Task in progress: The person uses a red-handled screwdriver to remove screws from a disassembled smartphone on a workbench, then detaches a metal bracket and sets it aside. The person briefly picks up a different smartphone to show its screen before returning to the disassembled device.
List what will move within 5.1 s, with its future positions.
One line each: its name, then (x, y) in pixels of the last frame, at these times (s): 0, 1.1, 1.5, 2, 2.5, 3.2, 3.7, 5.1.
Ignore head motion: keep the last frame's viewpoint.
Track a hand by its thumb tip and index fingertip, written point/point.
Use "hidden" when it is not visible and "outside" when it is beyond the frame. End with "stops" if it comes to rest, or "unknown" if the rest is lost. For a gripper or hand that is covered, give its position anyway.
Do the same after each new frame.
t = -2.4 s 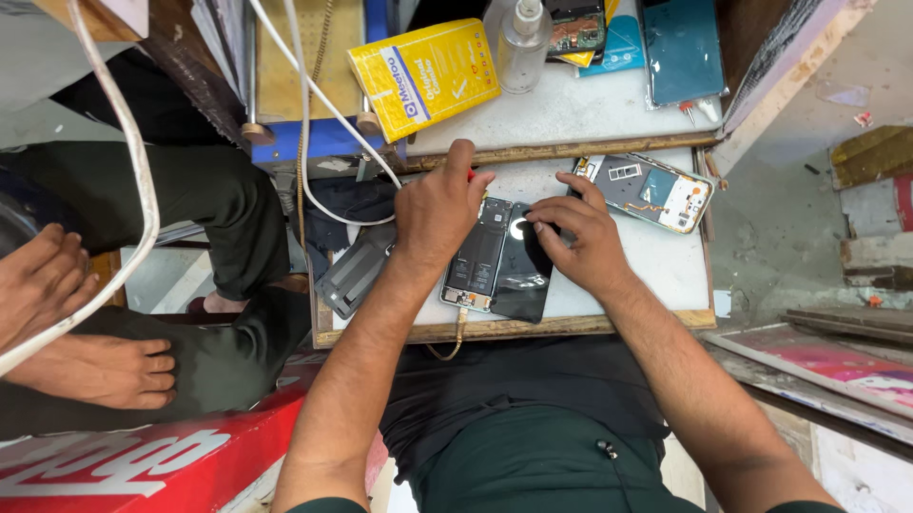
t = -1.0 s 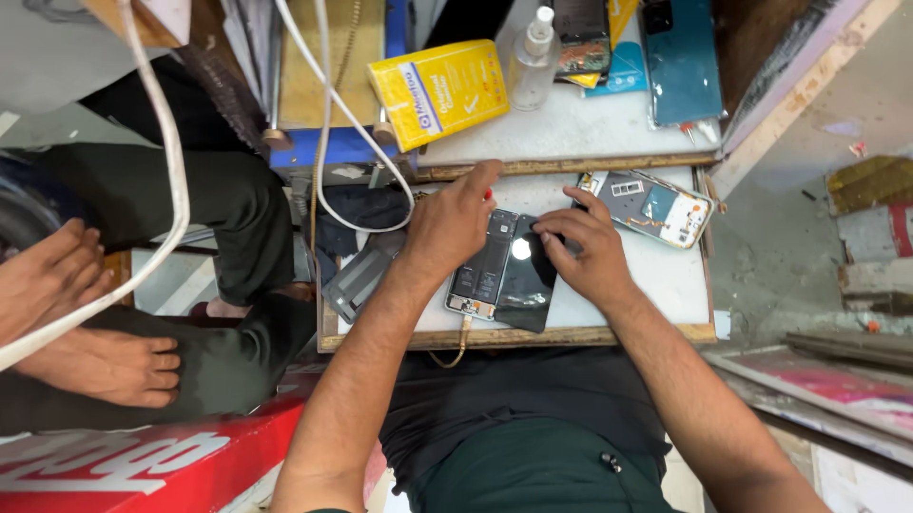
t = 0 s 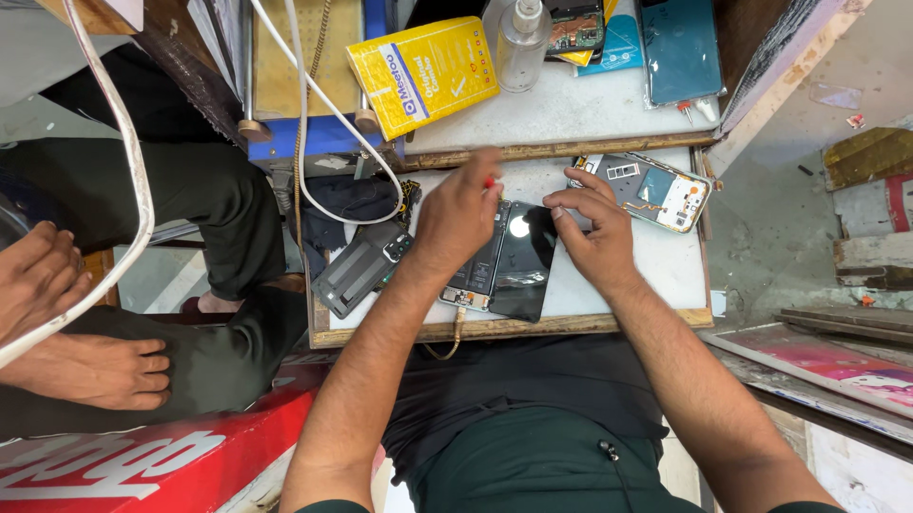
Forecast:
left hand: (508, 183)/(499, 146) (503, 189)/(510, 152) (511, 191)/(503, 161) (509, 191)/(510, 160) (504, 181)/(487, 155) (523, 201)/(515, 180) (522, 194)/(519, 169) (502, 174)/(474, 141)

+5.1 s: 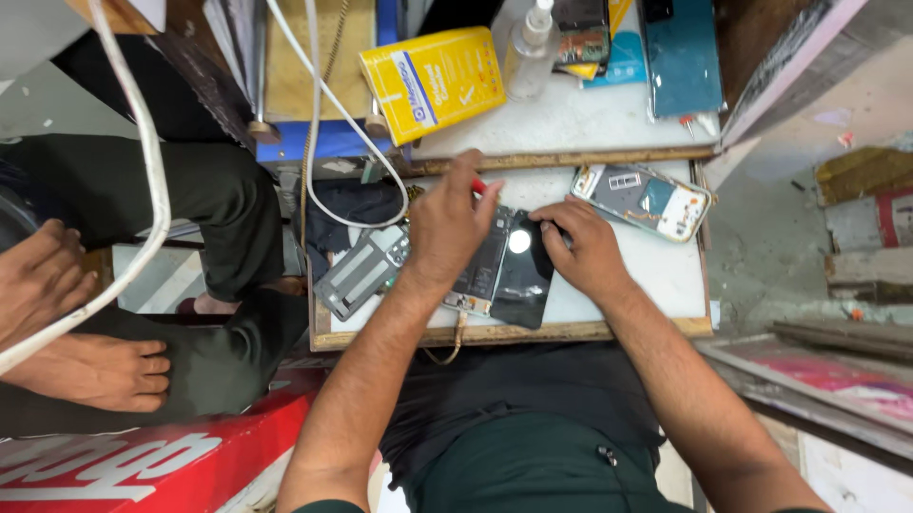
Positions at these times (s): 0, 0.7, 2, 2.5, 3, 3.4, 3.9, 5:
red-handled screwdriver: (479, 188) (450, 194) hidden (468, 191) (469, 190) (470, 188) (450, 189) (395, 241)
left hand: (505, 181)/(479, 148) (473, 196)/(448, 163) (490, 189)/(497, 151) (482, 190)/(478, 157) (481, 193)/(475, 162) (488, 193)/(469, 179) (475, 189)/(453, 163) (459, 278)/(450, 263)
right hand: (543, 224)/(532, 213) (546, 224)/(532, 217) (540, 225)/(529, 216) (539, 227)/(528, 218) (540, 229)/(529, 220) (541, 228)/(531, 221) (541, 226)/(533, 219) (492, 281)/(492, 232)

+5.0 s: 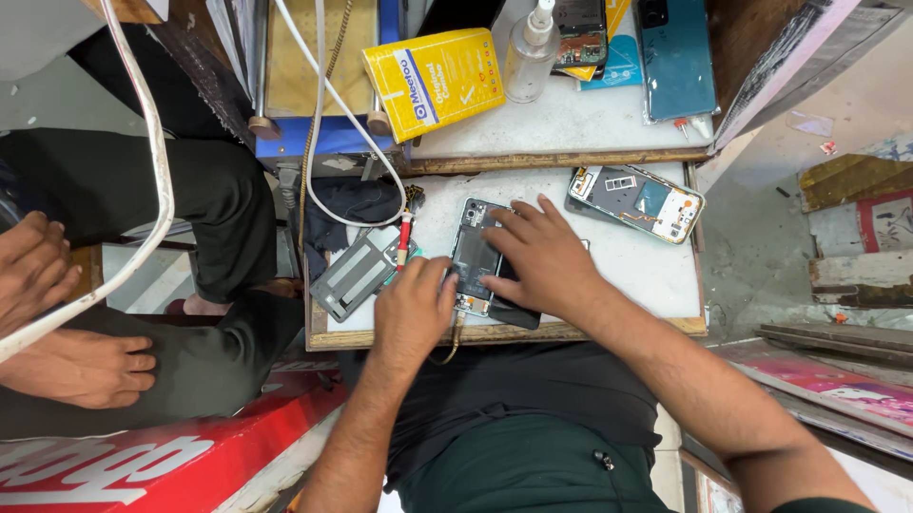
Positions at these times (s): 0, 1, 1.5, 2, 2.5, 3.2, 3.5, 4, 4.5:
red-handled screwdriver: (404, 239) (404, 239) (404, 239) (404, 239) (404, 239) (404, 239) (404, 239) (403, 237) (369, 234)
left hand: (455, 279)/(447, 264) (461, 279)/(459, 271) (471, 268)/(467, 260) (490, 219)/(481, 201) (479, 216)/(478, 210) (471, 216)/(478, 205) (470, 224)/(468, 202) (399, 257)/(386, 251) (383, 232)/(372, 223)
right hand: (489, 281)/(489, 233) (486, 245)/(488, 227) (491, 224)/(499, 213) (492, 224)/(501, 214) (492, 235)/(495, 210) (499, 234)/(481, 176) (496, 232)/(484, 177) (496, 235)/(493, 220) (495, 240)/(495, 229)

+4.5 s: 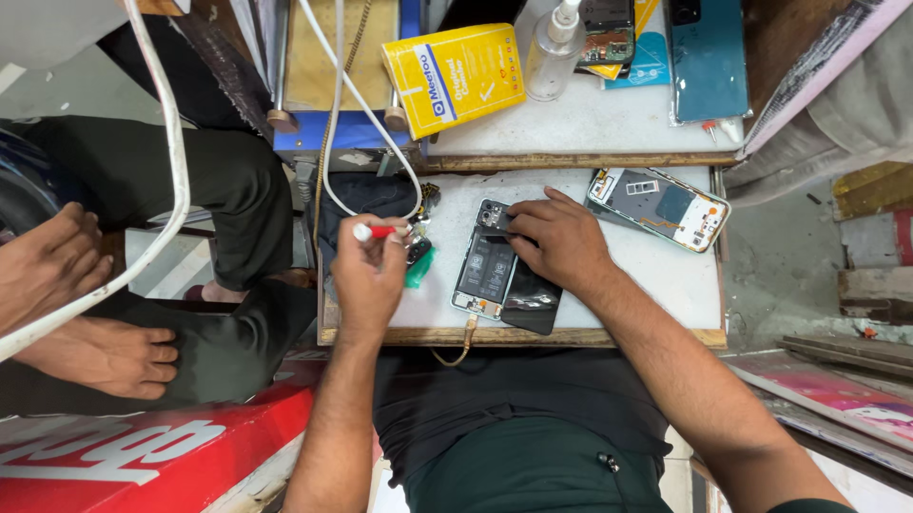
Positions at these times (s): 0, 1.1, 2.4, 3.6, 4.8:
red-handled screwdriver: (381, 232) (475, 177) (494, 182) (507, 181) hidden
left hand: (397, 228)/(387, 218) (490, 180)/(465, 145) (507, 196)/(486, 149) (517, 202)/(503, 159) (523, 207)/(533, 168)

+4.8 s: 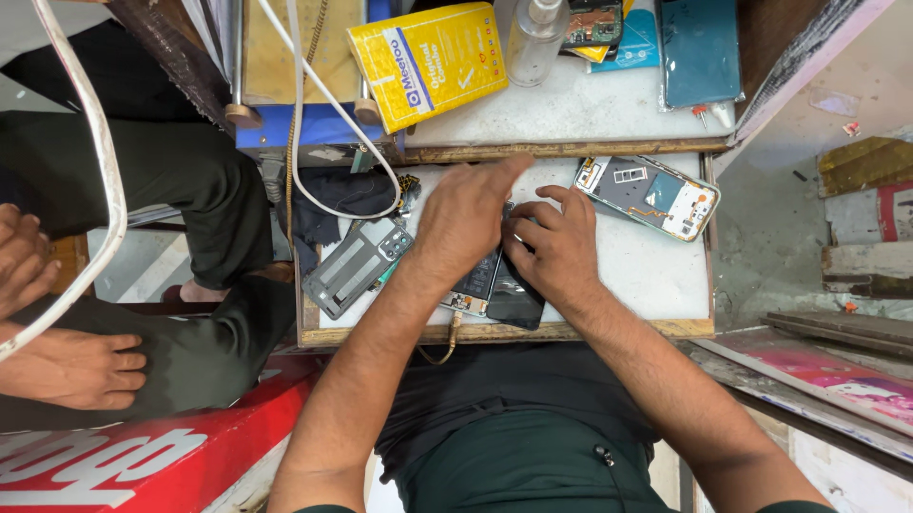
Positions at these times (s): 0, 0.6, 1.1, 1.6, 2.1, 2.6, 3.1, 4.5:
red-handled screwdriver: hidden (442, 165) (444, 201) (445, 200) (445, 205) (427, 180) (439, 167) (460, 179)
left hand: (509, 197)/(518, 157) (462, 164)/(433, 112) (479, 198)/(461, 188) (480, 200)/(463, 218) (475, 200)/(460, 212) (446, 174)/(442, 158) (459, 156)/(444, 119) (479, 181)/(462, 147)
right hand: (508, 237)/(509, 226) (504, 230)/(506, 219) (507, 228)/(506, 219) (506, 227)/(504, 215) (487, 242)/(494, 189) (488, 232)/(498, 206) stops

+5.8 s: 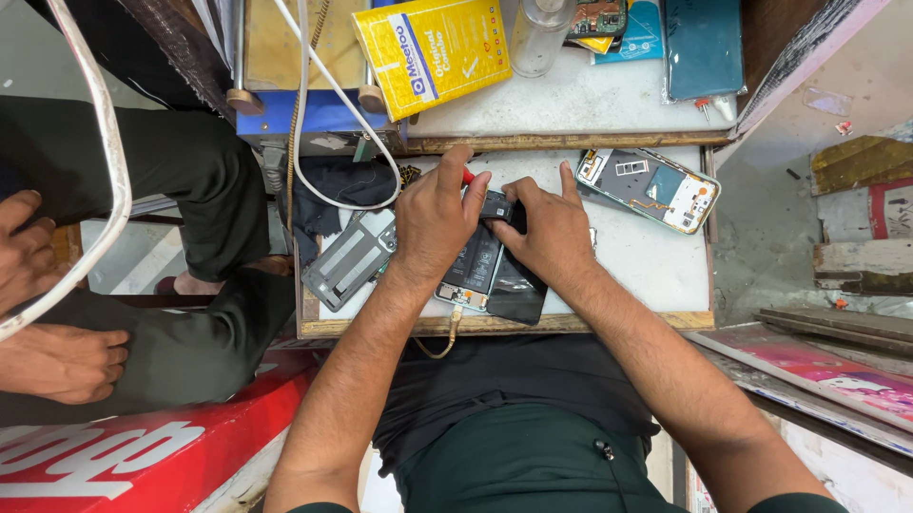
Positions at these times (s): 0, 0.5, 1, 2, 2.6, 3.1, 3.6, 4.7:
red-handled screwdriver: (468, 178) (477, 180) (482, 169) (448, 193) (445, 196) (438, 187) (439, 171) (469, 177)
left hand: (490, 173)/(467, 144) (493, 182)/(484, 146) (493, 175)/(482, 140) (474, 195)/(452, 206) (473, 194)/(453, 208) (471, 185)/(464, 207) (449, 177)/(444, 160) (488, 174)/(474, 140)

